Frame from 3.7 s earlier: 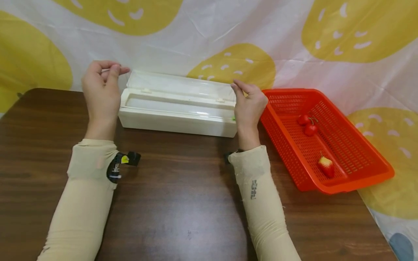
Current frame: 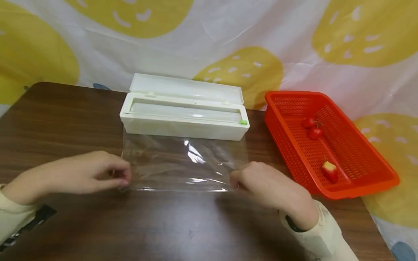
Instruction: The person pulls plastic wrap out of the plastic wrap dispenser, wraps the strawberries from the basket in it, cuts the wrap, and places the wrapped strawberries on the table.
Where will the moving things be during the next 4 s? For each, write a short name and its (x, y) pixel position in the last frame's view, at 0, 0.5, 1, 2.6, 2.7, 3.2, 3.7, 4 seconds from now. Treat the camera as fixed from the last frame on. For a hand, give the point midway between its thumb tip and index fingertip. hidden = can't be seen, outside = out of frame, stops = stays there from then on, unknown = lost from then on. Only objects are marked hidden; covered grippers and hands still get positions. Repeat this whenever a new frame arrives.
red and yellow strawberry: (330, 171) (330, 171) (330, 171) hidden hidden hidden (326, 133) hidden
left hand: (129, 181) (132, 206) (147, 201) (144, 204) stops
right hand: (234, 184) (230, 200) (232, 198) unknown

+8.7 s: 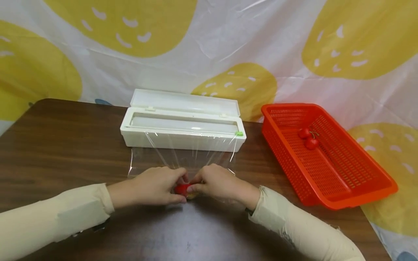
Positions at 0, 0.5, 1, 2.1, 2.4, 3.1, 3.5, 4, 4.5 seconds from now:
red and yellow strawberry: (184, 191) (188, 190) (187, 187) (186, 178) (188, 174) (188, 164) (188, 162) (187, 158) (187, 158)
clear plastic wrap sheet: (184, 164) (186, 161) (186, 156) (189, 156) stops
left hand: (185, 188) (187, 186) (186, 181) (183, 178) (184, 171) (184, 161) (182, 158) stops
right hand: (188, 188) (189, 183) (187, 175) (189, 173) (188, 172) (188, 161) (189, 156) (190, 153) (193, 149)

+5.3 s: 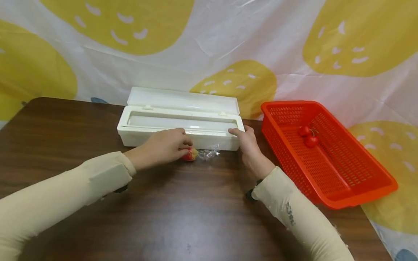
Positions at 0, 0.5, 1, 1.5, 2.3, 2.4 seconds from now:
left hand: (189, 148) (213, 135) (239, 133) (236, 132) (225, 132) unknown

